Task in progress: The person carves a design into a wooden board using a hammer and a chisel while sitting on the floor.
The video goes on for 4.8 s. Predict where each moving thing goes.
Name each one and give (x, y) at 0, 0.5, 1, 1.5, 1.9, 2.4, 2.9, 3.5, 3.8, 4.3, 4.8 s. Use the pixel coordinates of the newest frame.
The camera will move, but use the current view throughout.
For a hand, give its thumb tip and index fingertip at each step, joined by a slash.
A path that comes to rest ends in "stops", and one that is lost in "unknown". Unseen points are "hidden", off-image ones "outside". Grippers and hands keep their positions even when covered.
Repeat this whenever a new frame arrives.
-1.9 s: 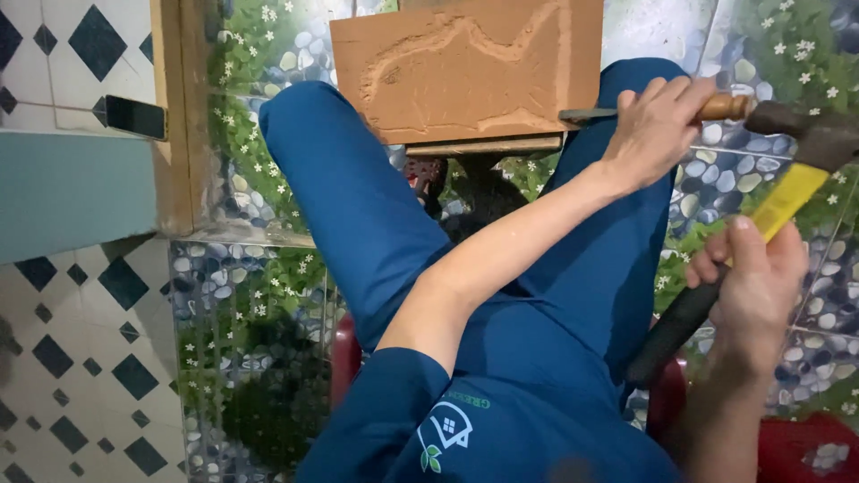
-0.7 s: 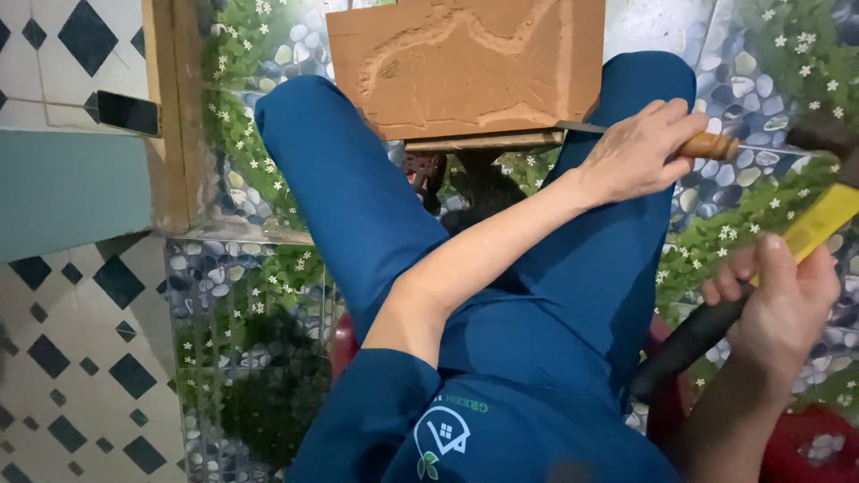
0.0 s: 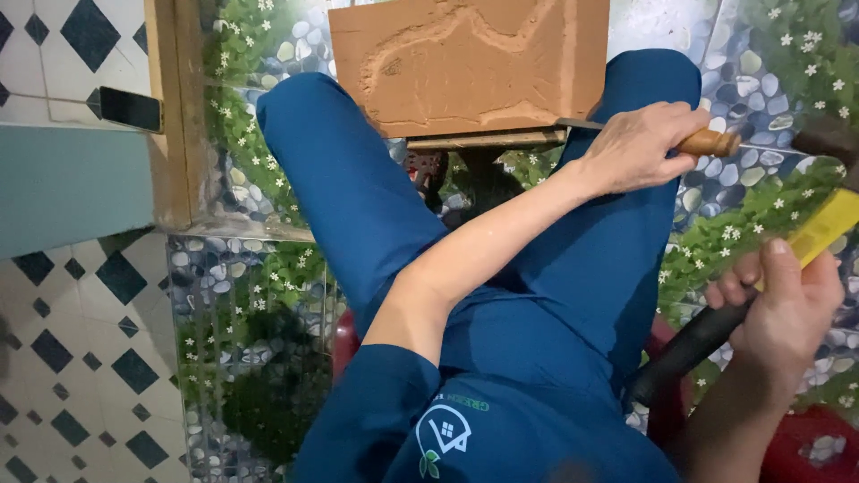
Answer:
wooden-handled chisel: (648, 133) (628, 156) (631, 150) (629, 150) (629, 149) (625, 147) (623, 144) (623, 143) (623, 141) (621, 139) (616, 138)
claw hammer with yellow and black handle: (776, 268) (755, 287) (733, 288) (749, 290) (741, 285) (749, 286) (745, 283) (722, 268) (745, 277) (741, 282) (725, 275)
left hand: (688, 156)/(697, 130) (658, 185)/(665, 171) (665, 181)/(674, 163) (663, 173)/(677, 160) (648, 182)/(675, 163) (653, 172)/(672, 159) (646, 177)/(672, 152) (660, 174)/(670, 154) (651, 171)/(673, 149) (643, 170)/(670, 144) (642, 166)/(661, 147)
right hand: (778, 242)/(779, 239) (745, 277)/(742, 271) (717, 277)/(718, 279) (739, 279)/(737, 276) (724, 270)/(727, 272) (740, 274)/(737, 273) (733, 267)/(736, 271) (712, 256)/(713, 255) (730, 259)/(739, 263) (731, 271)/(727, 268) (710, 258)/(716, 255)

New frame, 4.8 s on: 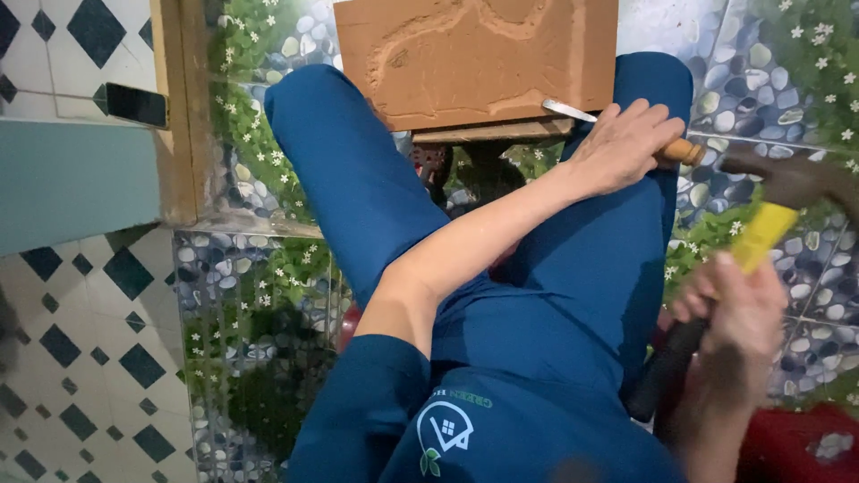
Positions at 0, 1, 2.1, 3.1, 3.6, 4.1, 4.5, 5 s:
wooden-handled chisel: (624, 130) (619, 132) (618, 122) (631, 131) (639, 135) (639, 127) (627, 121) (651, 139)
claw hammer with yellow and black handle: (735, 268) (716, 264) (731, 267) (759, 278) (761, 278) (754, 274) (744, 268) (785, 293)
left hand: (651, 159)/(670, 139) (649, 160)/(674, 140) (655, 139)/(666, 125) (668, 160)/(676, 137) (669, 157)/(690, 140) (671, 159)/(689, 134) (655, 143)/(676, 120) (683, 163)/(704, 144)
right hand: (720, 251)/(726, 249) (700, 250)/(706, 254) (714, 257)/(716, 251) (753, 263)/(755, 265) (752, 263)/(751, 262) (739, 263)/(740, 259) (732, 258)/(736, 256) (783, 275)/(776, 273)

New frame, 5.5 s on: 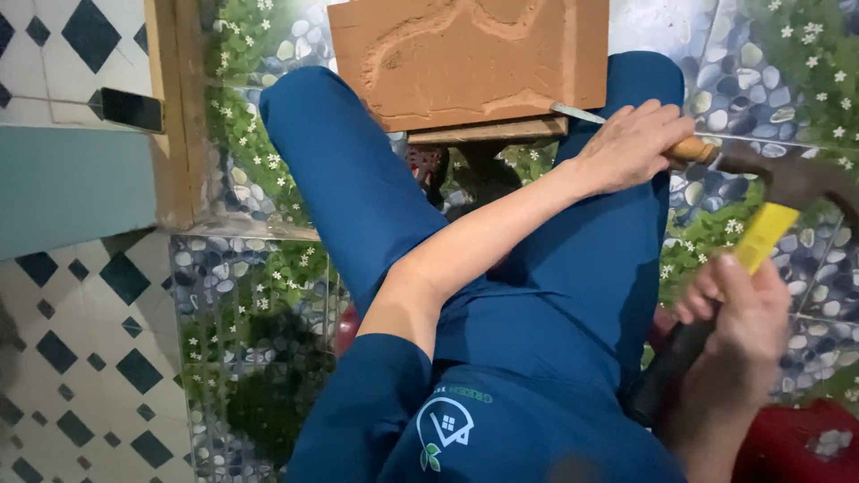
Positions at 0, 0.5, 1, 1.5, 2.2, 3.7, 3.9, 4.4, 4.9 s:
wooden-handled chisel: (635, 131) (631, 130) (642, 131) (646, 123) (648, 118) (613, 119) (600, 115) (604, 102) (607, 86)
claw hammer with yellow and black handle: (738, 268) (750, 272) (744, 264) (740, 259) (743, 249) (713, 253) (716, 243) (724, 211) (715, 187)
left hand: (669, 159)/(684, 140) (663, 157)/(683, 132) (687, 159)/(695, 140) (695, 150)/(697, 132) (690, 143)/(701, 114) (651, 137)/(662, 120) (641, 129)/(650, 107) (645, 117)/(654, 84) (652, 93)/(653, 62)
right hand: (724, 256)/(724, 256) (737, 260)/(739, 258) (726, 252)/(733, 253) (724, 254)/(731, 251) (733, 236)/(733, 234) (704, 239)/(700, 235) (712, 230)/(709, 237) (716, 194)/(717, 196) (708, 165)/(707, 173)

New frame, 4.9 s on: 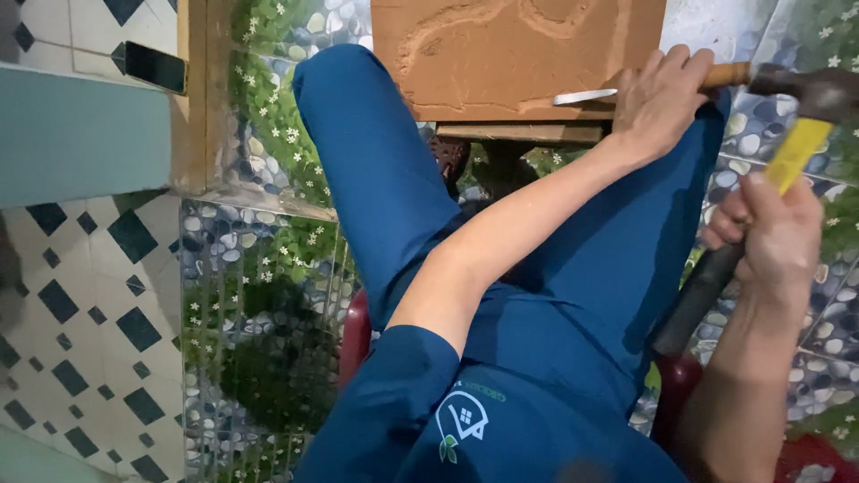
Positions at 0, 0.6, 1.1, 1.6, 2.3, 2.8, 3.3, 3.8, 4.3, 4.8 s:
wooden-handled chisel: (652, 86) (656, 84) (644, 85) (656, 88) (649, 87) (644, 92) (625, 85) (628, 84) (623, 82) (620, 88)
claw hammer with yellow and black handle: (761, 199) (777, 198) (752, 191) (786, 199) (782, 197) (773, 199) (757, 189) (756, 189) (749, 184) (741, 184)
left hand: (700, 97)/(705, 65) (706, 88)/(717, 58) (692, 94)/(698, 61) (704, 98)/(717, 64) (697, 89)/(706, 68) (690, 105)/(705, 73) (668, 98)/(678, 67) (666, 99)/(685, 60) (672, 89)/(680, 60) (674, 87)/(673, 60)
right hand: (756, 176)/(754, 184) (775, 173)/(774, 182) (745, 175)/(745, 175) (787, 177)/(782, 180) (777, 178)/(782, 176) (771, 173)/(771, 177) (748, 168)/(748, 166) (751, 167)/(745, 169) (743, 166)/(740, 168) (730, 163)/(729, 169)

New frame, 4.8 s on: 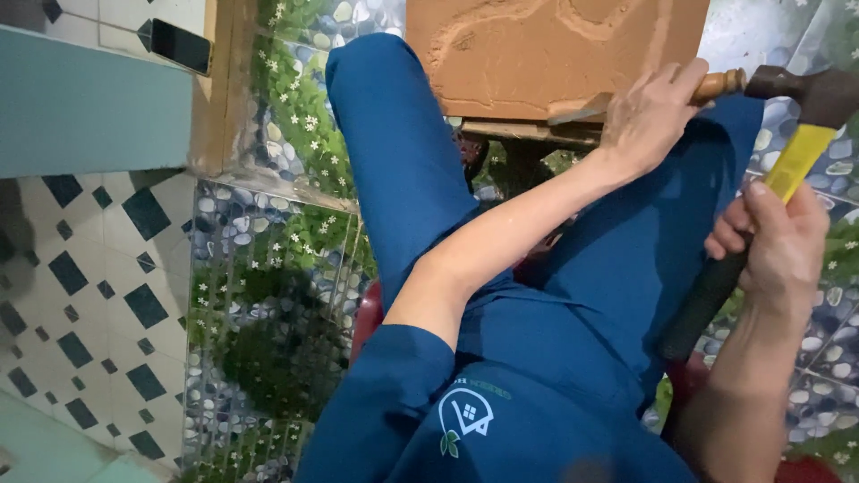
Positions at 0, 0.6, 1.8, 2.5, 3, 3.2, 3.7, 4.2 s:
wooden-handled chisel: (647, 101) (648, 88) (662, 111) (737, 150) (739, 132) (734, 137) (751, 116) (773, 96)
claw hammer with yellow and black handle: (765, 204) (758, 207) (781, 218) (802, 245) (785, 244) (786, 246) (821, 255) (828, 253)
left hand: (702, 103)/(704, 77) (689, 98)/(701, 67) (693, 128)/(723, 96) (760, 186)/(787, 174) (751, 158)/(795, 150) (748, 160)/(785, 160) (774, 140)/(820, 111) (802, 114)/(850, 78)
right hand: (756, 182)/(754, 188) (753, 191)/(753, 193) (777, 197)/(776, 198) (799, 226)/(799, 229) (787, 224)/(782, 223) (787, 226)/(783, 227) (820, 236)/(821, 238) (826, 235)/(823, 235)

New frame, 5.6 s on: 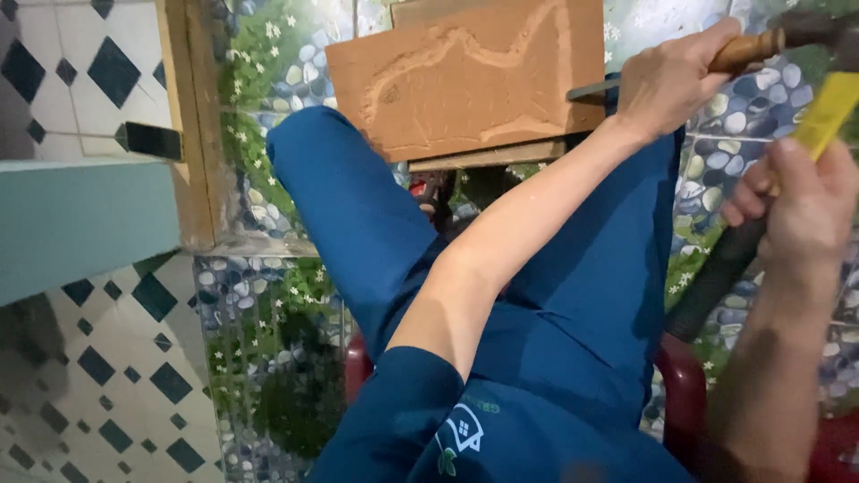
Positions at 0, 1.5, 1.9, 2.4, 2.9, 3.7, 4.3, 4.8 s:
claw hammer with yellow and black handle: (785, 168) (813, 184) (799, 169) (818, 187) (791, 181) (788, 181) (805, 200) (789, 186)
left hand: (747, 69)/(738, 44) (737, 58)/(739, 39) (734, 66)/(734, 39) (732, 69)/(736, 46) (746, 59)/(741, 36) (729, 64)/(729, 41) (743, 61)/(731, 40) (708, 67)/(724, 61)
right hand: (783, 143)/(786, 141) (822, 154)/(815, 165) (791, 145)/(792, 149) (823, 161)/(816, 166) (782, 162)/(782, 168) (780, 162)/(782, 162) (805, 179)/(807, 182) (773, 172)/(774, 172)

